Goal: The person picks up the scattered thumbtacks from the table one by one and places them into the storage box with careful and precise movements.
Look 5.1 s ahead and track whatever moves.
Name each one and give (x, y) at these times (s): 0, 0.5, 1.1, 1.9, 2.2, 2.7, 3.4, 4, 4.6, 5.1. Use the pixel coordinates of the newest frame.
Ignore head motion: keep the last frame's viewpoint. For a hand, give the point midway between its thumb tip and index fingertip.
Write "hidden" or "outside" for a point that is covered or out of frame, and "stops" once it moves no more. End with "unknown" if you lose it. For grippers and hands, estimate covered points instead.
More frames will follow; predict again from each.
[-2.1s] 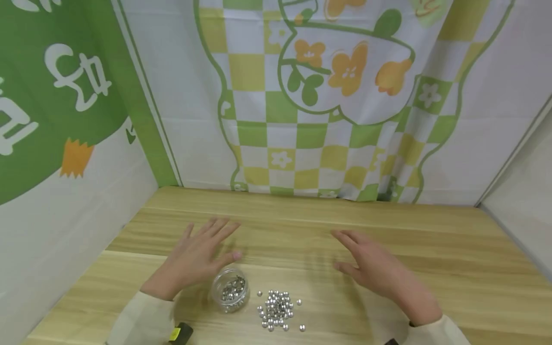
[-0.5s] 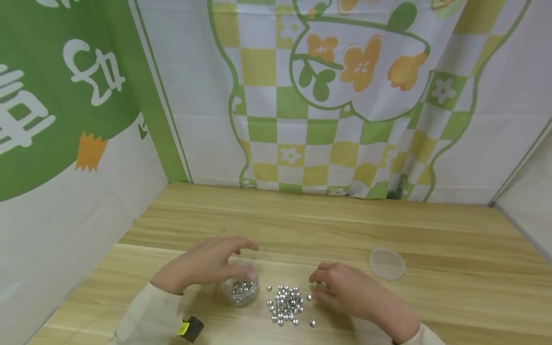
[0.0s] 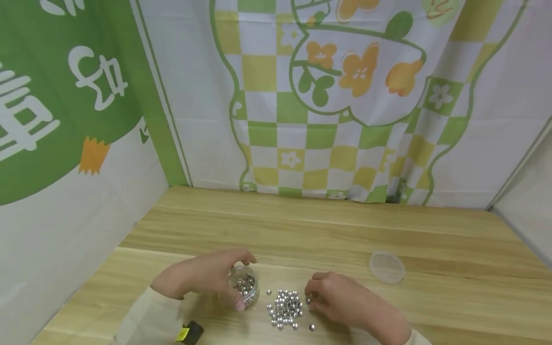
silver thumbtack: (308, 300) (308, 300) (306, 301) (281, 288) (261, 279) (249, 275) hidden hidden hidden hidden
silver thumbtack: (312, 327) (312, 327) (312, 327) (312, 327) (312, 327) (312, 327) (312, 327) (312, 327) (311, 327) (275, 297)
right hand: (300, 300) (300, 299) (300, 300) (275, 288) (256, 280) (244, 275) (290, 284) (305, 323) (303, 326) (268, 295)

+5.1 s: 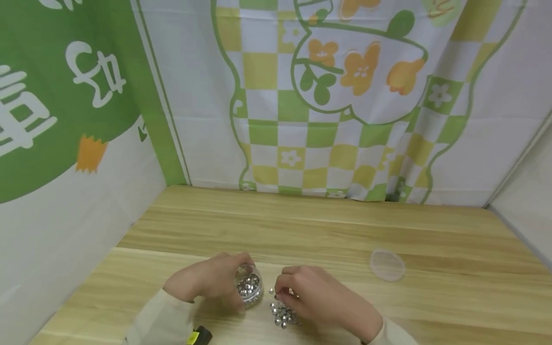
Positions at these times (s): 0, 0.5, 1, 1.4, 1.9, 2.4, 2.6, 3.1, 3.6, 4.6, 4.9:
silver thumbtack: (277, 296) (249, 274) hidden hidden hidden hidden hidden hidden hidden hidden hidden
silver thumbtack: (271, 290) (271, 290) (271, 290) (271, 290) (270, 290) (269, 289) (269, 283) (248, 274) hidden hidden hidden
right hand: (271, 294) (244, 275) (243, 275) (254, 274) (263, 286) (264, 286) (265, 278) (242, 272) (239, 272) (288, 282) (289, 288)

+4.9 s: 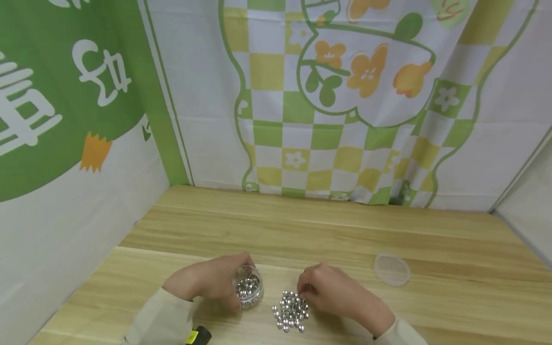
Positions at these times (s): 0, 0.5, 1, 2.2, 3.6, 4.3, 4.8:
silver thumbtack: (301, 294) (300, 291) (260, 273) hidden hidden hidden hidden
silver thumbtack: hidden hidden hidden hidden (303, 297) (279, 285) (253, 271)
right hand: (293, 291) (293, 288) (253, 272) (272, 278) (296, 294) (274, 282) (248, 271)

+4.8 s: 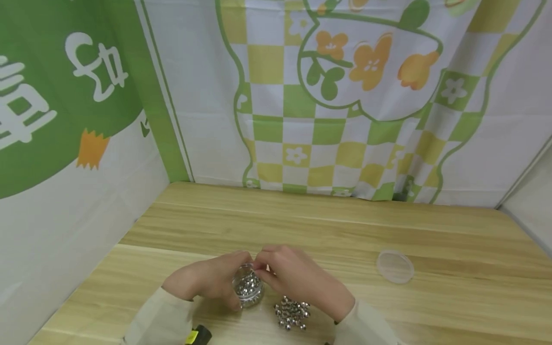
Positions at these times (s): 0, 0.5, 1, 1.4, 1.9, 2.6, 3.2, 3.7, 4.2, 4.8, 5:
silver thumbtack: hidden hidden hidden hidden hidden (308, 304) (298, 290) (253, 269) hidden hidden hidden
right hand: (248, 270) (251, 271) (275, 279) (297, 293) (300, 300) (302, 302) (291, 289) (248, 268) (258, 270) (288, 284) (294, 292)

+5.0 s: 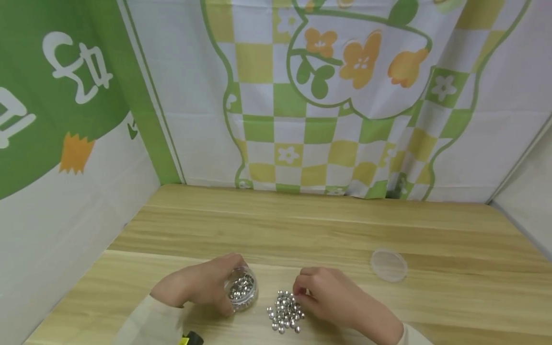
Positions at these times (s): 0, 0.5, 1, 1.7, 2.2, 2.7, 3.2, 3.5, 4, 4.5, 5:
silver thumbtack: hidden (297, 306) (286, 294) (238, 275) hidden hidden hidden hidden hidden hidden hidden
silver thumbtack: hidden hidden hidden hidden hidden hidden hidden (302, 317) (285, 299) (241, 281) hidden
right hand: (287, 294) (290, 302) (279, 293) (233, 274) (259, 277) (290, 292) (294, 313) (295, 314) (279, 298) (240, 282) (239, 283)

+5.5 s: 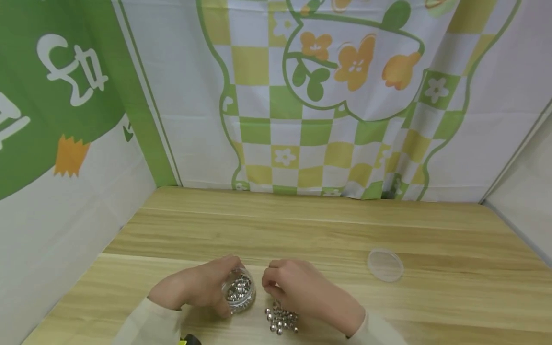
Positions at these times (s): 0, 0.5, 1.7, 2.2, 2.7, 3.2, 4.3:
silver thumbtack: hidden hidden (291, 300) (281, 293) (237, 280) hidden hidden
right hand: (260, 286) (281, 294) (285, 297) (276, 290) (235, 280) (234, 280) (288, 302)

